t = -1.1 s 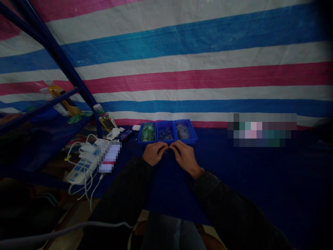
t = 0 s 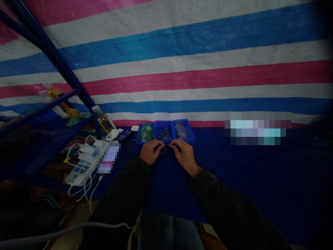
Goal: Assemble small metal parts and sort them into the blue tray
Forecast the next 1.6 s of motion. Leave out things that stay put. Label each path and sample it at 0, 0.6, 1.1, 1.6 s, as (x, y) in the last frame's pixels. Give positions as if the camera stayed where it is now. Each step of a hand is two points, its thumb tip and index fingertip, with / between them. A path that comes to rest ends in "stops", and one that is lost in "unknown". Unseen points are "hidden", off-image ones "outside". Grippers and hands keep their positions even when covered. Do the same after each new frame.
right hand: (172, 145)/(169, 147) (169, 146)/(168, 149) (169, 145)/(173, 154) (170, 145)/(169, 147)

